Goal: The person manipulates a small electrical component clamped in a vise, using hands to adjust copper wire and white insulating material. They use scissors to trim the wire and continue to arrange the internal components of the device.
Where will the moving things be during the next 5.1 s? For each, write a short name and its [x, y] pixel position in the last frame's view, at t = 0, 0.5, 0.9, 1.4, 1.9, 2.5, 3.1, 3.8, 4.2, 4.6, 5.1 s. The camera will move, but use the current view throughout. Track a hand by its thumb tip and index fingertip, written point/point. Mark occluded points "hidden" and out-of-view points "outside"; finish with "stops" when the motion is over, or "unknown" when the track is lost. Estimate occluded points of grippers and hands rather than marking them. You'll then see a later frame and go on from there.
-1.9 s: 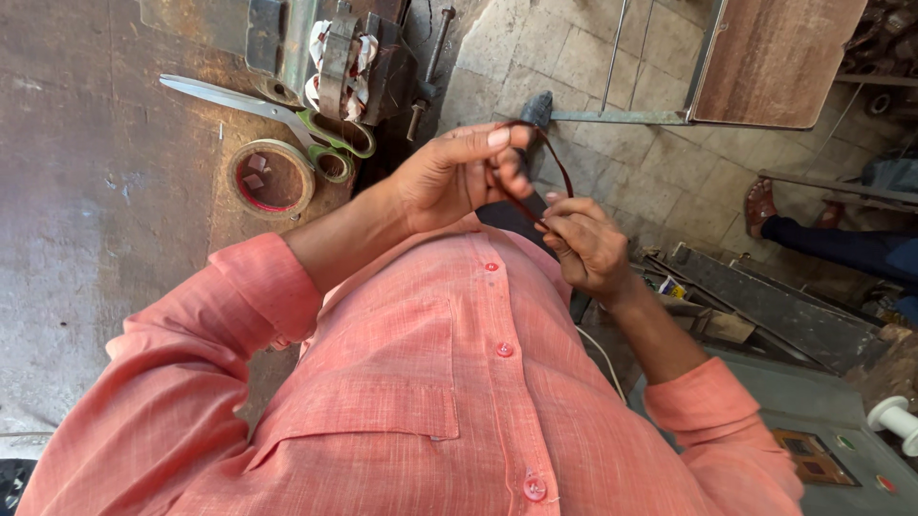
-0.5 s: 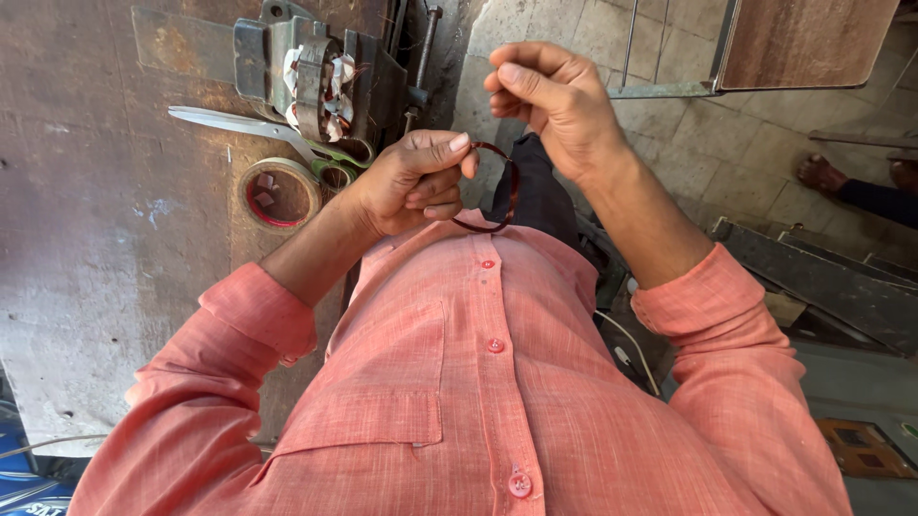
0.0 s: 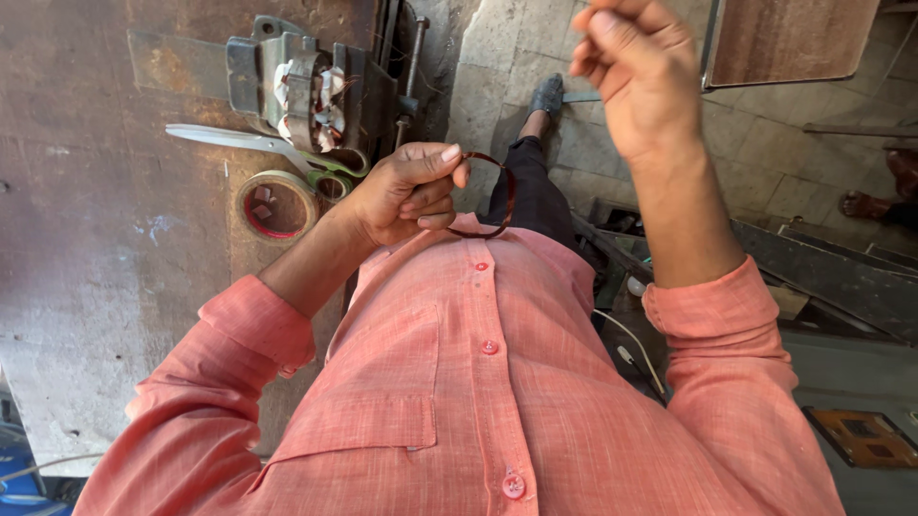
copper wire coil: [478, 195] [473, 193] [479, 192] [460, 177] [472, 147] [482, 141] [483, 150] [502, 143] [494, 165] [470, 173] [438, 183]
left hand: [451, 146]/[453, 182] [448, 144]/[452, 180] [454, 144]/[458, 177] [433, 117]/[443, 156] [429, 91]/[445, 130] [453, 135]/[476, 133] [456, 108]/[476, 121] [449, 100]/[471, 114] [446, 128]/[458, 161] [444, 142]/[457, 148] [337, 148]/[346, 192]
right hand: [605, 21]/[600, 13] outside [500, 134]/[493, 105] [530, 111]/[540, 89] [457, 211]/[479, 197] [473, 194]/[486, 194] [545, 169]/[575, 120] [601, 140]/[535, 123] [555, 140]/[542, 117] [426, 259]/[396, 150] [373, 225]/[360, 170]

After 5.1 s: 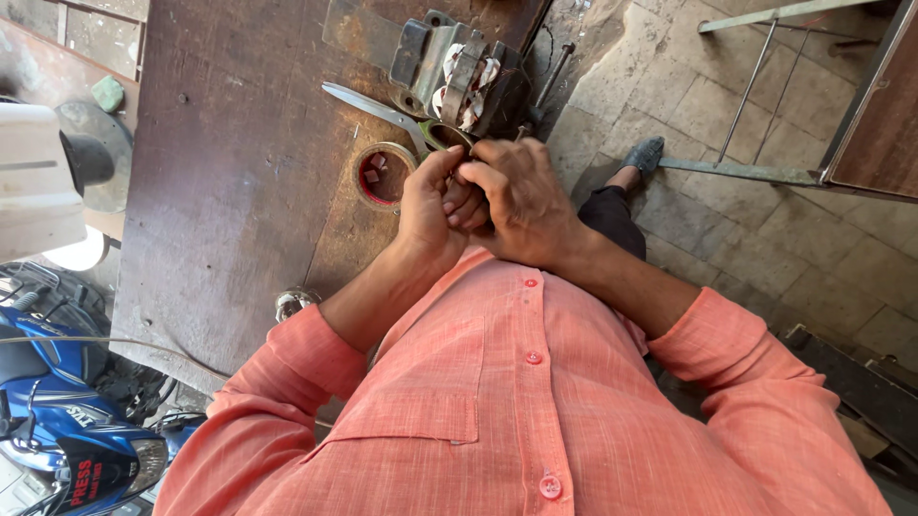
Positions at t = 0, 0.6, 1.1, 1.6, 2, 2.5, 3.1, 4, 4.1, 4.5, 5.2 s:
copper wire coil: [533, 200] [493, 202] [503, 159] [492, 132] [488, 136] [491, 131] [502, 130] [498, 125] [497, 126] [497, 127] [506, 141]
left hand: [451, 143]/[446, 185] [489, 146]/[476, 66] [409, 150]/[414, 139] [436, 81]/[422, 98] [456, 100]/[466, 109] [459, 86]/[465, 99] [452, 67]/[449, 44] [442, 51]/[448, 61] [440, 54]/[450, 52] [482, 64]/[496, 41] [480, 73]/[501, 53]
right hand: [460, 221]/[469, 165] [470, 195]/[484, 173] [489, 181]/[509, 142] [489, 144]/[507, 102] [484, 140]/[504, 98] [494, 102]/[509, 76] [505, 78]/[510, 65] [503, 84]/[511, 68] [504, 82]/[512, 72] stops

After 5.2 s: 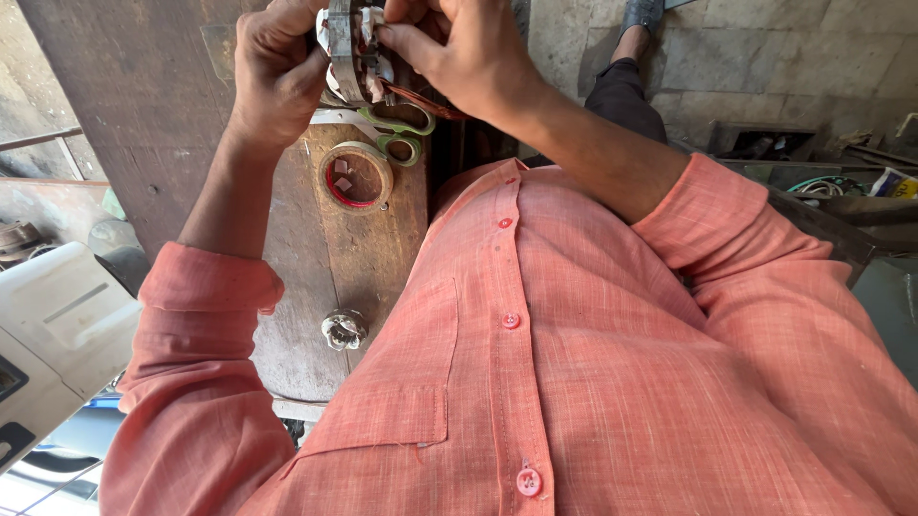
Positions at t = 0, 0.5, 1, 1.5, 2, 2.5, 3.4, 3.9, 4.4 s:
copper wire coil: [423, 95] [419, 97] [431, 102] [427, 93] [419, 109] [433, 108] [402, 84] [416, 79] [391, 95]
left hand: [355, 37]/[361, 3] [348, 39]/[361, 10] [366, 44]/[373, 16] [357, 36]/[364, 0] [360, 39]/[365, 19] [355, 42]/[361, 10] [323, 99]/[301, 92] [326, 101]/[333, 77] [313, 100]/[329, 81]
right hand: [388, 33]/[394, 18] [386, 36]/[395, 20] [398, 37]/[403, 30] [393, 28]/[396, 12] [376, 36]/[389, 21] [381, 40]/[395, 25] [392, 113]/[379, 61] [396, 108]/[370, 68] [383, 116]/[371, 87]

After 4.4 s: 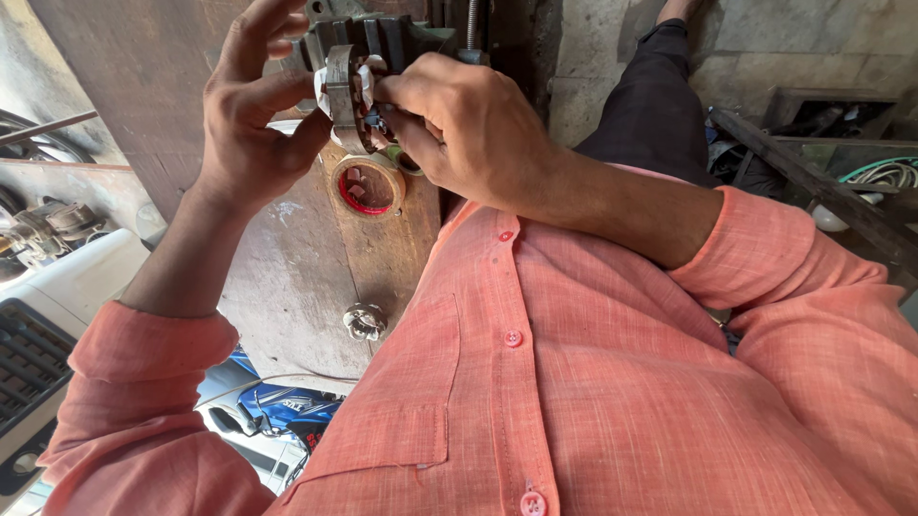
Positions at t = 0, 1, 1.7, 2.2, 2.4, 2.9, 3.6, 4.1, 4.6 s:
copper wire coil: [402, 115] [400, 105] [395, 108] [418, 86] [433, 90] [433, 90] [433, 90] [403, 93] [418, 99]
left hand: [331, 108]/[344, 91] [334, 99]/[347, 92] [329, 92]/[318, 71] [336, 75]/[327, 46] [359, 65]/outside [372, 68]/[377, 20] [366, 63]/[374, 13] [374, 72]/[377, 22] [360, 105]/[374, 32]
right hand: [397, 126]/[385, 99] [384, 110]/[389, 92] [395, 114]/[384, 97] [440, 123]/[427, 87] [528, 31]/outside [465, 71]/outside [481, 94]/[432, 43] [402, 136]/[394, 82] [409, 109]/[403, 92]

